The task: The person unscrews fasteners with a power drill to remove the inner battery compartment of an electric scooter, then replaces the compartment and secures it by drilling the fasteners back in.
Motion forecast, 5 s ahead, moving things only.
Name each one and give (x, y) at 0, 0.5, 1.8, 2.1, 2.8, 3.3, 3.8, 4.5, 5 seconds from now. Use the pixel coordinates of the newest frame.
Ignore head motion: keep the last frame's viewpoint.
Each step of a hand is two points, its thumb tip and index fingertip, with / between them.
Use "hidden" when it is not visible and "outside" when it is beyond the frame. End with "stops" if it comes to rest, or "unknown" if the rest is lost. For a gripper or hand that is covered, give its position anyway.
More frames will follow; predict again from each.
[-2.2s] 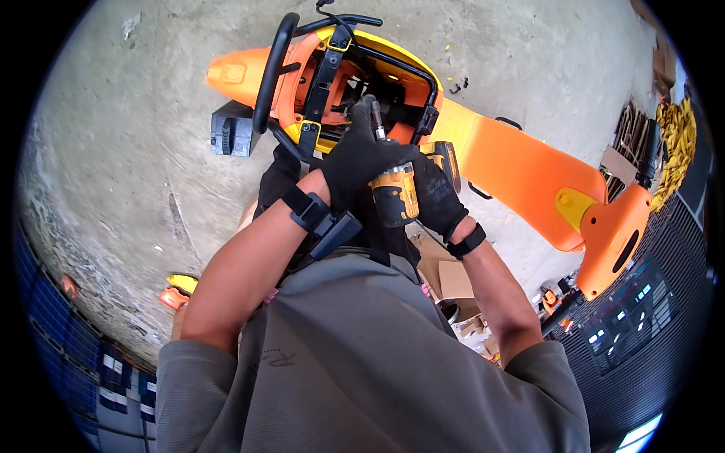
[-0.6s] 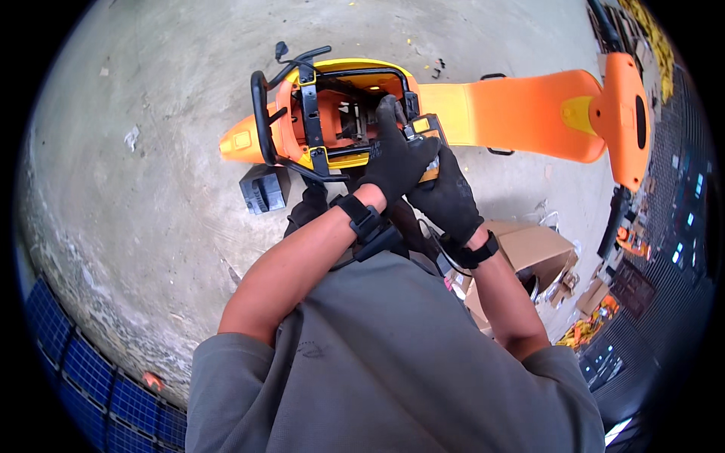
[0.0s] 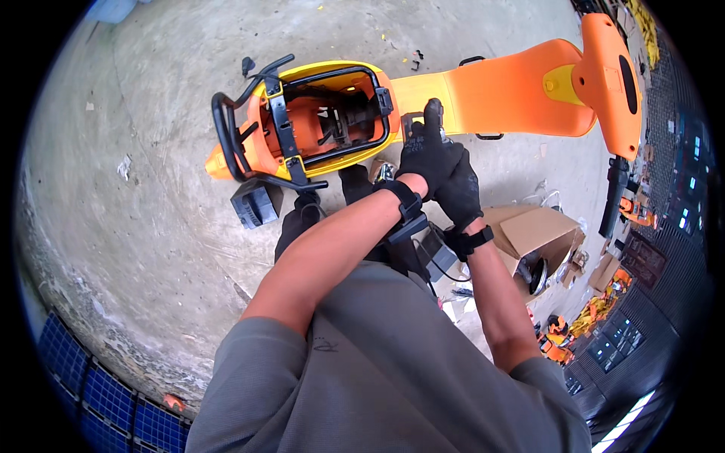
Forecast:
yellow and black cordless drill: (428, 138) (434, 122) (428, 116) stops
left hand: (456, 150)/(434, 105) (416, 142)/(399, 126) (310, 173)/(300, 171) (305, 185)/(299, 186) (301, 203)/(294, 201) (302, 180)/(298, 179) (295, 167)/(293, 157) stops
right hand: (425, 174)/(447, 152) (441, 142)/(446, 124) (415, 86)/(415, 77) (295, 93)/(287, 82) (268, 89)/(269, 90) (265, 91)/(259, 88) (329, 106)/(320, 109) (356, 165)/(348, 167) (359, 167)/(346, 170)

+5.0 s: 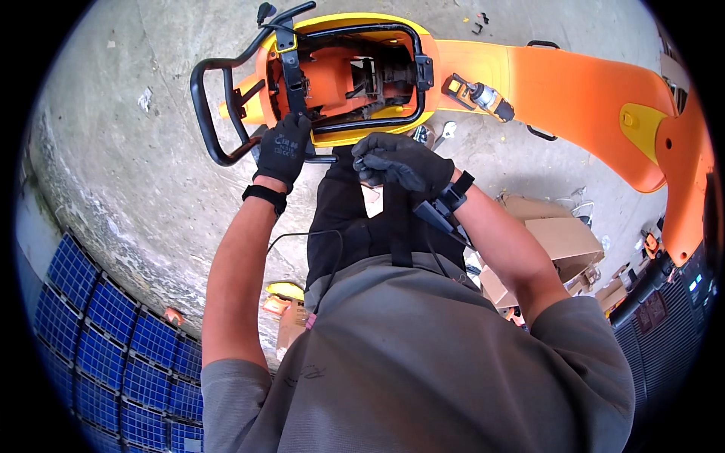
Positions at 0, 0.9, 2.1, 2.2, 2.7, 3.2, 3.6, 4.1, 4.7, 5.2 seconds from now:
black tubular rear rack: (232, 102) (232, 102) (232, 102) (232, 102) (232, 102) (232, 102) (232, 102) (232, 102) (232, 102) (244, 94)
left hand: (298, 132)/(302, 123) (370, 167)/(375, 148) (297, 170)/(294, 159) (294, 165)/(290, 158) (292, 157)/(289, 157) (256, 165)/(254, 164) (271, 187)/(269, 184) (264, 196)/(264, 191) (252, 168)/(247, 163) (224, 92)/(232, 103)
right hand: (372, 155)/(357, 153) (372, 128)/(358, 148) (422, 267)/(419, 267) (417, 272)/(414, 274) (423, 280)/(414, 281) (447, 246)/(433, 239) (441, 219)/(438, 214) (430, 209)/(429, 204) (438, 221)/(434, 221) (448, 224)/(445, 221)

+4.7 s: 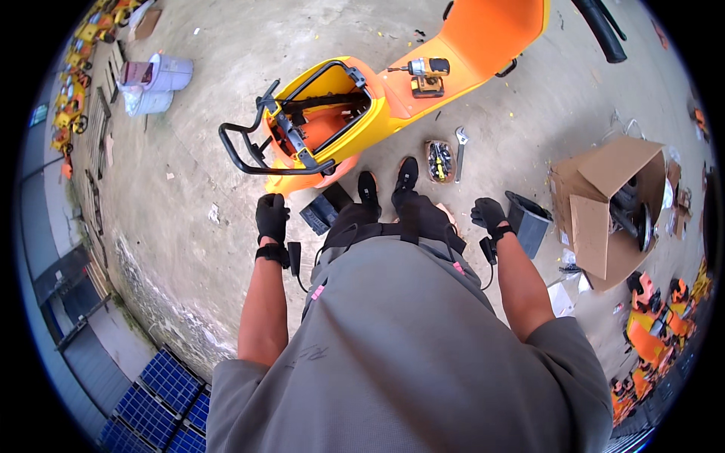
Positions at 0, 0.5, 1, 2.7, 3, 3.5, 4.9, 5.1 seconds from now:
black tubular rear rack: (256, 147) (258, 143) (238, 147) (336, 104) (429, 151) (503, 245) (471, 304) (468, 316)
left hand: (281, 194)/(279, 196) (243, 142)/(252, 150) (203, 119)/(212, 130) (313, 123)/(319, 107) (428, 148)/(435, 137) (292, 156)/(294, 164) (325, 153)/(320, 141) (322, 152)/(320, 145)
right hand: (477, 202)/(474, 203) (483, 195)/(481, 195) (473, 208)/(470, 210) (393, 123)/(400, 83) (458, 176)/(464, 166) (492, 251)/(493, 258) (463, 314)/(460, 320) (458, 325)/(455, 328)

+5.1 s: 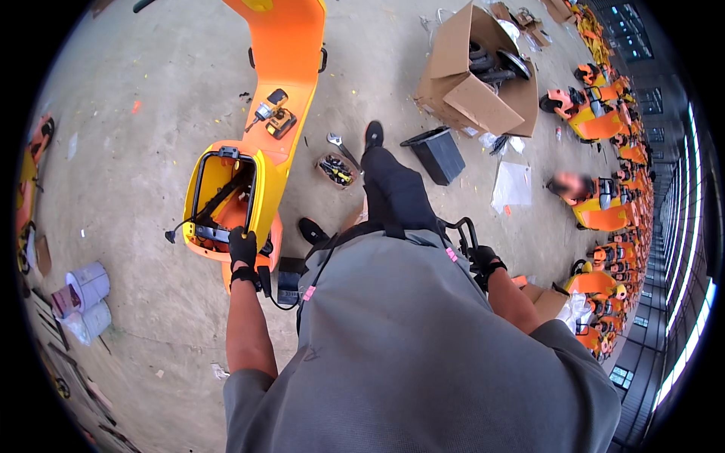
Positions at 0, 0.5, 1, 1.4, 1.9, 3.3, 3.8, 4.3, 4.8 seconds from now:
black tubular rear rack: (464, 239) (482, 229) (471, 180) (441, 152) (434, 167) stops
left hand: (250, 232)/(244, 230) (252, 236)/(243, 233) (295, 256)/(280, 258) (334, 293)/(340, 297) (336, 335)/(334, 340) (272, 263)/(270, 265) (249, 254)/(253, 260) (241, 244)/(241, 259) (242, 246)/(243, 258)
right hand: (466, 250)/(466, 255) (487, 234)/(488, 240) (474, 193)/(477, 196) (447, 161)/(449, 164) (440, 179)/(440, 182) (429, 146)/(425, 146) (424, 140)/(424, 143) (439, 153)/(440, 156) (431, 156)/(431, 157)

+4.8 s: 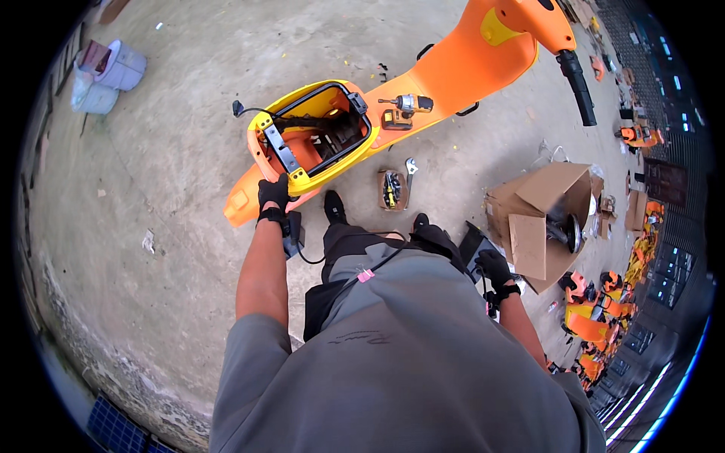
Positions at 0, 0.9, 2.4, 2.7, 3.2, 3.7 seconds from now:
left hand: (285, 176)/(274, 185) (282, 176)/(286, 197) (300, 218)/(300, 220) (303, 216)/(304, 220) (329, 217)/(329, 221) (345, 203)/(339, 204)
right hand: (481, 253)/(479, 254) (470, 268)/(467, 271) (475, 275)/(472, 278) (478, 271)/(474, 274) (492, 268)/(489, 269) (480, 285)/(474, 290)

